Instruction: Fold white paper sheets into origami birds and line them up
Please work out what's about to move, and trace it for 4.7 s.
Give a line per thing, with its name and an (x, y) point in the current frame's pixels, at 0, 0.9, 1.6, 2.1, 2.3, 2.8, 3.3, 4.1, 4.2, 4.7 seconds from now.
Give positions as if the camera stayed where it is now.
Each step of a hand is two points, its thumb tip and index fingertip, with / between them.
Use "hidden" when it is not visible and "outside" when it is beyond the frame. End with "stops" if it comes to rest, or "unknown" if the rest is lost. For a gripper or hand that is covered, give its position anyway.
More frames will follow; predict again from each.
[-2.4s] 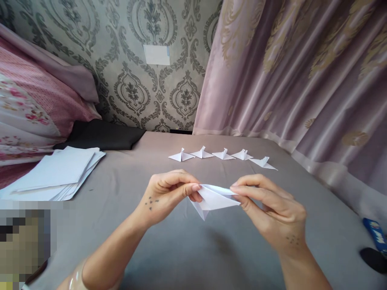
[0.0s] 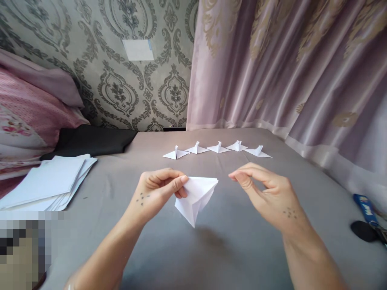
partly folded white paper sheet: (195, 197) (199, 190) (181, 187) (187, 205) (186, 200) (183, 194) stops
left hand: (190, 178)/(189, 187) (175, 172)/(176, 173) (154, 163)/(157, 159) (194, 247)/(201, 246) (192, 223)/(199, 214) (200, 214)/(194, 205) (193, 213)/(195, 216) (183, 232)/(192, 225) (183, 232)/(192, 224) (186, 214)/(192, 217)
right hand: (234, 180)/(230, 183) (219, 208)/(209, 208) (201, 194)/(193, 196) (209, 213)/(195, 206) (208, 211)/(196, 204) (211, 207)/(203, 198) (212, 205)/(204, 197) (213, 203)/(204, 195) (213, 204)/(205, 196) (212, 205)/(204, 200)

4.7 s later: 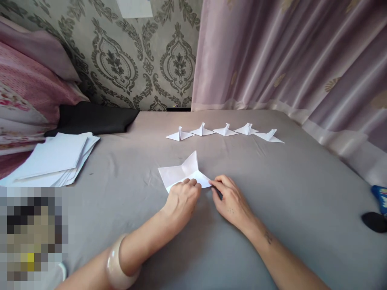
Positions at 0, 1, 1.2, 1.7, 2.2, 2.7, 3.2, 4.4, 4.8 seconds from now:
left hand: (189, 195)/(195, 197) (200, 182)/(196, 187) (200, 182)/(196, 187) (200, 182)/(195, 187) (199, 182)/(194, 187) (199, 182)/(195, 187) (189, 192)/(191, 193) (186, 187)/(183, 188) (181, 184)/(183, 189)
right hand: (215, 188)/(207, 182) (219, 183)/(216, 179) (217, 186)/(212, 187) (214, 184)/(212, 187) (215, 184)/(213, 187) (217, 181)/(213, 180) (212, 191)/(203, 185) (203, 199)/(201, 186) (201, 199)/(198, 184)

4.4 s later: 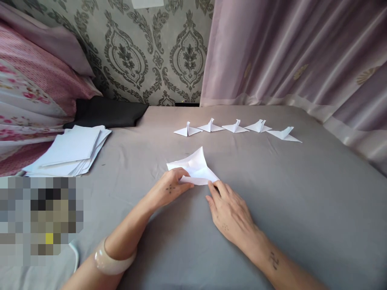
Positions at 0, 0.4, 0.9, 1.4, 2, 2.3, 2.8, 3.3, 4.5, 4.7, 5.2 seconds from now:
partly folded white paper sheet: (193, 168) (194, 168) (200, 170) (199, 170) (203, 170) (204, 170) (203, 169) (203, 170) (187, 169) stops
left hand: (193, 183)/(190, 184) (188, 180)/(189, 185) (202, 179)/(215, 176) (192, 180)/(195, 182) (199, 190)/(201, 188) (206, 196)/(206, 187) (214, 198)/(212, 186) (197, 180)/(194, 176) (187, 184)/(190, 188) (194, 189)/(195, 193) (193, 187)/(197, 189)
right hand: (209, 197)/(208, 183) (207, 196)/(205, 181) (206, 198)/(202, 184) (206, 199)/(202, 184) (223, 187)/(215, 185) (229, 183)/(222, 181) (221, 194)/(210, 185) (215, 197)/(208, 188) (224, 191)/(216, 183) (220, 195)/(210, 188) (217, 191)/(211, 186)

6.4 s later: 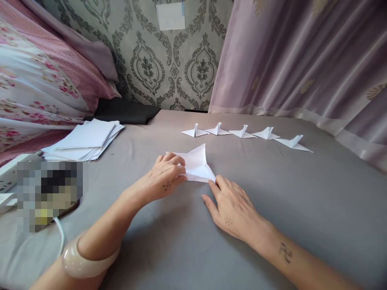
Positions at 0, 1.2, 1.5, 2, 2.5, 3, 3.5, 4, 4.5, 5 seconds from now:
partly folded white paper sheet: (193, 165) (197, 164) (200, 163) (201, 165) (200, 165) (199, 165) (204, 164) (205, 164) stops
left hand: (185, 176)/(182, 179) (188, 174)/(191, 180) (193, 175)/(194, 179) (192, 177)/(194, 183) (191, 181)/(194, 180) (195, 177)/(191, 181) (198, 178)/(190, 177) (199, 185)/(197, 188) (204, 190)/(204, 180) (209, 193)/(201, 177)
right hand: (206, 195)/(209, 188) (200, 197)/(201, 178) (200, 196)/(200, 180) (212, 187)/(206, 186) (213, 180)/(212, 177) (215, 178)/(209, 178) (214, 179)/(213, 182) (219, 184)/(212, 187) (217, 181)/(210, 179) (218, 178)/(210, 175)

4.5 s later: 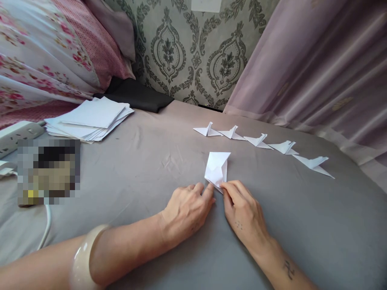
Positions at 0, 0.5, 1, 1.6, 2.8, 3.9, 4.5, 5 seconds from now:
partly folded white paper sheet: (217, 170) (219, 169) (220, 168) (225, 169) (227, 168) (240, 174) (235, 170) (222, 169)
left hand: (211, 200)/(211, 187) (217, 204)/(208, 183) (218, 206)/(208, 183) (221, 205)/(210, 176) (203, 172)/(206, 171) (218, 173)/(221, 174) (220, 170)/(218, 175) (208, 172)/(208, 174)
right hand: (227, 192)/(219, 188) (229, 189)/(219, 183) (229, 191)/(218, 181) (229, 191)/(218, 179) (229, 198)/(219, 191) (231, 201)/(219, 191) (231, 201)/(219, 191) (235, 199)/(222, 195)

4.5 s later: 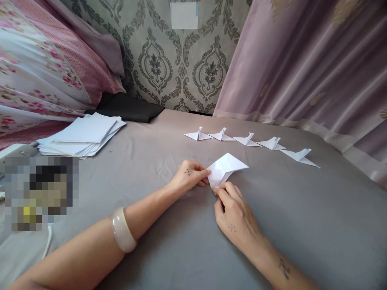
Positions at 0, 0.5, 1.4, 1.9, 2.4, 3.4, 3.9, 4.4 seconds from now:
partly folded white paper sheet: (224, 169) (213, 170) (213, 168) (212, 167) (221, 178) (229, 175) (231, 178) (232, 182)
left hand: (210, 171)/(209, 176) (199, 174)/(201, 175) (193, 189)/(206, 181) (201, 173)/(201, 170) (215, 182)/(217, 181) (215, 183)/(219, 181) (213, 186)/(220, 178) (209, 191)/(228, 180)
right hand: (223, 200)/(212, 191) (227, 196)/(214, 195) (227, 192)/(221, 184) (223, 195)/(215, 184) (222, 195)/(227, 184) (229, 192)/(231, 179) (234, 193)/(236, 178) (234, 195)/(229, 192)

